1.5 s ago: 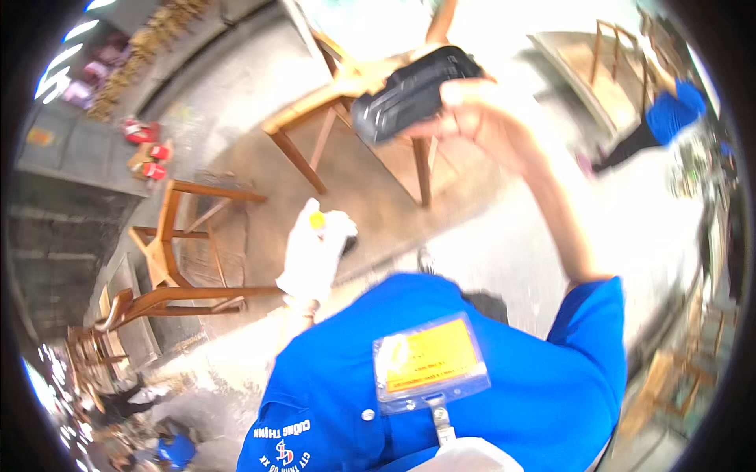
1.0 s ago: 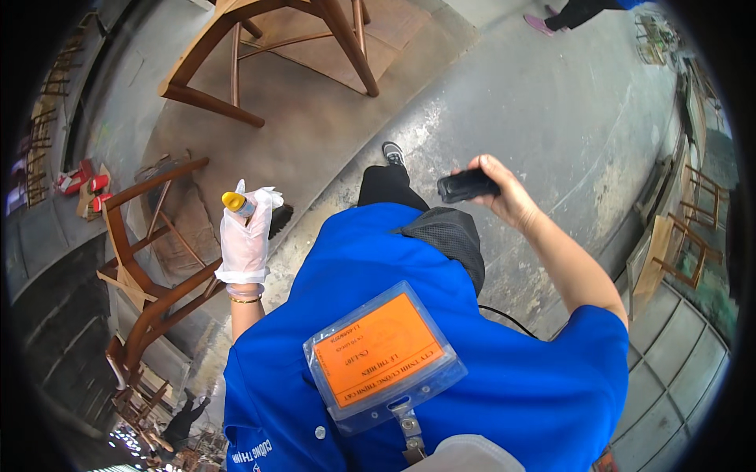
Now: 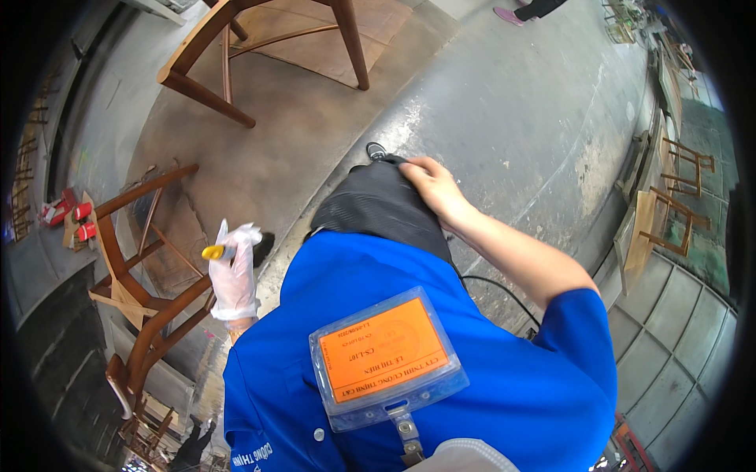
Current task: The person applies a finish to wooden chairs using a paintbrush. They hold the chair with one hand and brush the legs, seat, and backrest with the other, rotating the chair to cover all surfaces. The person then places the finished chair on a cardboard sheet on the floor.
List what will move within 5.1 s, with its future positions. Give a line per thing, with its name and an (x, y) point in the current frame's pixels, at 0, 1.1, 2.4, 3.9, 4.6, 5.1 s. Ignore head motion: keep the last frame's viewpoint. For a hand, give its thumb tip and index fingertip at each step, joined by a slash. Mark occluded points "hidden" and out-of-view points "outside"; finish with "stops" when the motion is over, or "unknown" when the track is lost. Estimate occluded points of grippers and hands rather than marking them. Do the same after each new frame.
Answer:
black handheld device: (399, 162) (403, 168) (460, 153) (426, 138) (413, 133) (404, 132)
yellow-handled paintbrush: (232, 250) (223, 215) (268, 123) (250, 145) (249, 149) (243, 149)
left hand: (244, 237)/(252, 238) (234, 205)/(240, 208) (284, 116)/(284, 119) (263, 138)/(266, 141) (262, 141)/(264, 145) (256, 139)/(256, 143)
right hand: (403, 165)/(405, 164) (383, 174)/(387, 168) (440, 149)/(418, 139) (431, 129)/(439, 124) (424, 137)/(412, 130) (410, 152)/(397, 130)

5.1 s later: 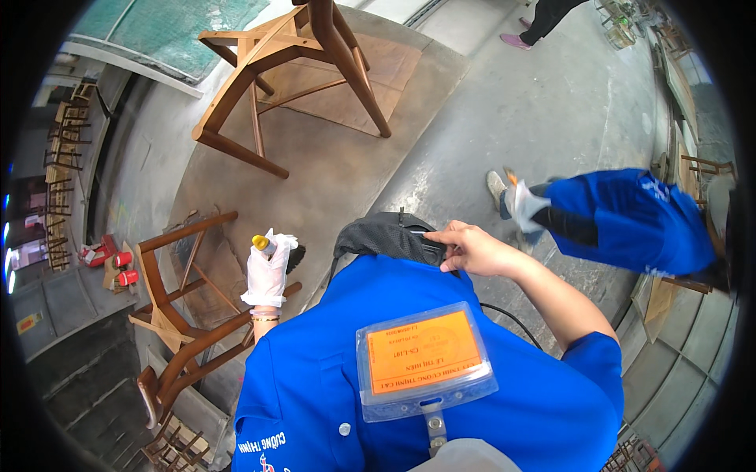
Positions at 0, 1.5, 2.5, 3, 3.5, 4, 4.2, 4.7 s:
yellow-handled paintbrush: (270, 247) (221, 222) (261, 6) outside outside outside (303, 11) (232, 24)
wooden chair frame: (281, 65) (281, 65) (281, 65) (194, 18) (156, 49) (159, 40) stops
left hand: (282, 238)/(284, 238) (229, 215)/(232, 217) outside/(201, 2) outside (88, 38)/(98, 39) unknown
right hand: (436, 264)/(425, 235) (317, 225)/(333, 227) outside outside outside outside (296, 4)/(303, 5) (230, 28)/(223, 28)

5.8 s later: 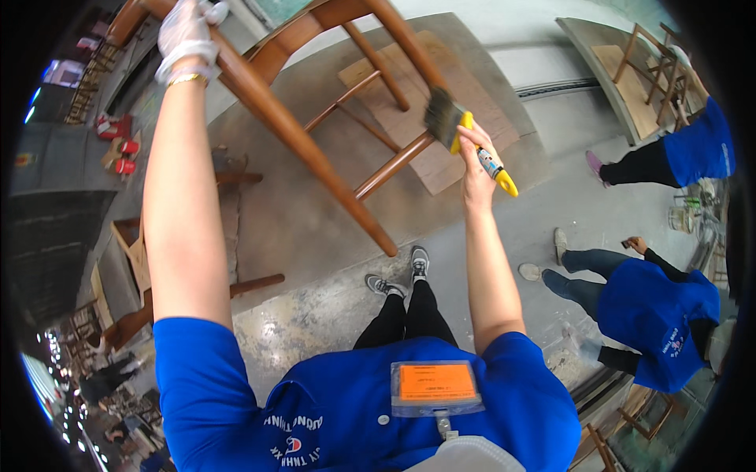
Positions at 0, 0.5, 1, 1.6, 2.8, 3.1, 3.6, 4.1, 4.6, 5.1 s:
yellow-handled paintbrush: (464, 135) (371, 230) (389, 215) (549, 169) (484, 57) (472, 81) (474, 75) outside outside (374, 144)
wooden chair frame: (313, 59) (310, 46) (336, 21) (374, 3) (363, 9) outside outside outside outside outside
left hand: outside/(207, 3) outside outside outside (309, 65)/(305, 76) (288, 25)/(263, 30) outside outside outside outside
right hand: (463, 143)/(459, 136) (386, 237)/(375, 236) (406, 222)/(397, 224) (545, 170)/(547, 166) (486, 55)/(491, 53) (475, 84)/(480, 83) (480, 78)/(485, 76) outside outside (389, 160)/(385, 159)

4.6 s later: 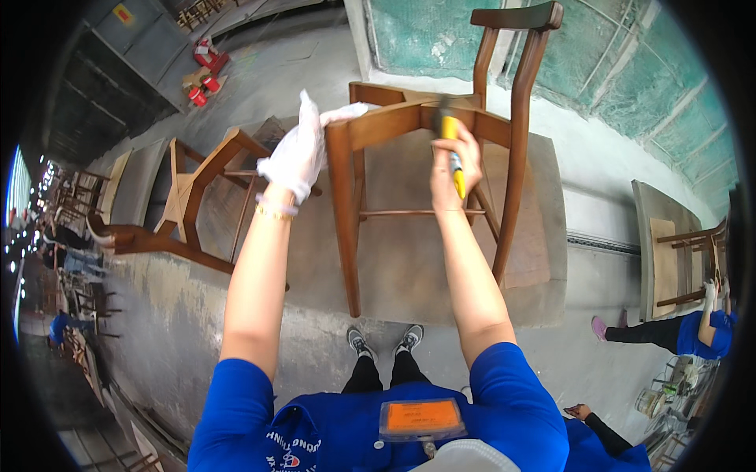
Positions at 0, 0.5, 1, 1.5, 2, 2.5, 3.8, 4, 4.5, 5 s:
yellow-handled paintbrush: (450, 139) (364, 291) (362, 276) (365, 243) (451, 366) (482, 383) (520, 316) (519, 318) (543, 282) (535, 256)
wooden chair frame: (419, 120) (425, 132) (428, 161) (435, 173) (461, 199) (467, 187) (482, 176) (482, 159) (476, 126) (471, 139)
left hand: (308, 98)/(355, 117) (330, 82)/(369, 107) (380, 131)/(381, 121) (376, 137)/(376, 146) (426, 241)/(425, 250) (447, 231)/(442, 236) (395, 211)/(380, 188) (389, 173)/(379, 145) (382, 94)/(385, 88) (390, 109)/(398, 100)
right hand: (438, 145)/(432, 144) (367, 310)/(364, 308) (365, 299)/(365, 299) (367, 266)/(372, 265) (447, 377)/(446, 376) (477, 386)/(476, 382) (524, 318)/(529, 320) (523, 312)/(528, 314) (526, 289)/(527, 290) (521, 264)/(521, 262)

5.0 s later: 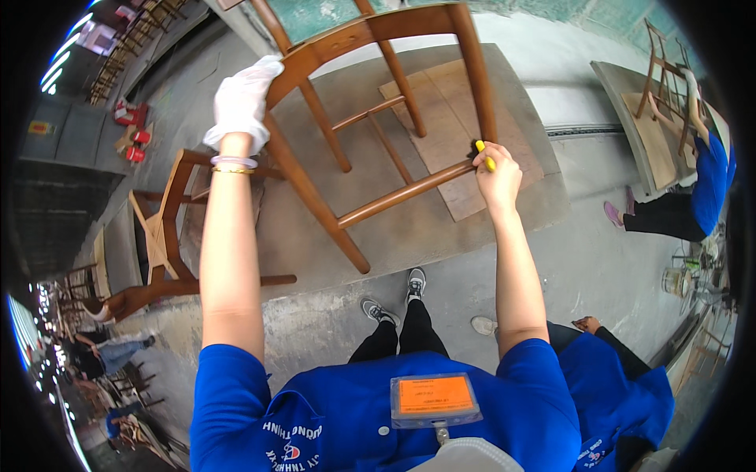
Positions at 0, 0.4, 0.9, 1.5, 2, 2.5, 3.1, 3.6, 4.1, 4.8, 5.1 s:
yellow-handled paintbrush: (482, 152) (408, 203) (323, 208) (369, 277) (340, 249) (438, 22) (216, 43) (428, 39) (331, 14) (319, 87) (442, 100)
wooden chair frame: (360, 65) (355, 70) (334, 67) (349, 94) (340, 68) (337, 70) (385, 87) (380, 109) (369, 108) (356, 127) (337, 91)
left hand: (269, 76)/(277, 65) (295, 72)/(296, 71) (231, 42)/(279, 60) (264, 40)/(286, 57) (286, 53)/(307, 60) (332, 124)/(311, 95) (362, 229)/(342, 199) (362, 231)/(345, 202) (361, 226)/(347, 199) (353, 207)/(353, 185) (324, 145)/(331, 127)
right hand: (471, 165)/(468, 163) (400, 203)/(398, 203) (329, 233)/(324, 225) (369, 288)/(366, 284) (341, 260)/(343, 255) (428, 32)/(434, 35) (236, 45)/(233, 47) (441, 49)/(429, 50) (348, 26)/(349, 25) (336, 93)/(330, 94) (443, 108)/(460, 119)

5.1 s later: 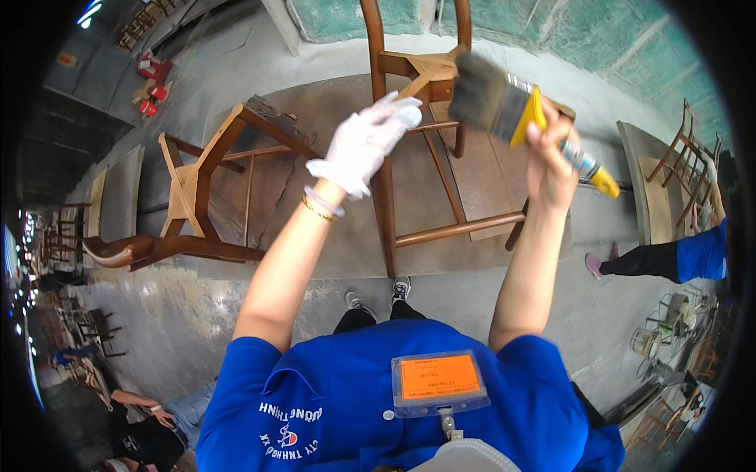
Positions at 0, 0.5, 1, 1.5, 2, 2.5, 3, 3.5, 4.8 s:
yellow-handled paintbrush: (526, 118) (430, 276) (458, 338) (489, 327) (497, 323) (527, 271) (525, 250) (536, 232) (417, 225)
wooden chair frame: (431, 83) (448, 88) (457, 91) (436, 99) (463, 90) (483, 95) (458, 91) (439, 68) (463, 89)
left hand: (410, 123)/(414, 111) (398, 98)/(405, 87) (418, 109)/(423, 127) (481, 134)/(487, 135) (517, 131)/(475, 122) (429, 75)/(431, 90) (377, 42)/(381, 58) (367, 21)/(371, 18) outside/(398, 3)
right hand: (524, 124)/(535, 136) (422, 274)/(425, 277) (458, 334)/(464, 336) (489, 322)/(494, 322) (495, 322)/(503, 322) (529, 273)/(534, 277) (527, 239)/(530, 242) (538, 224)/(539, 231) (417, 244)/(420, 241)

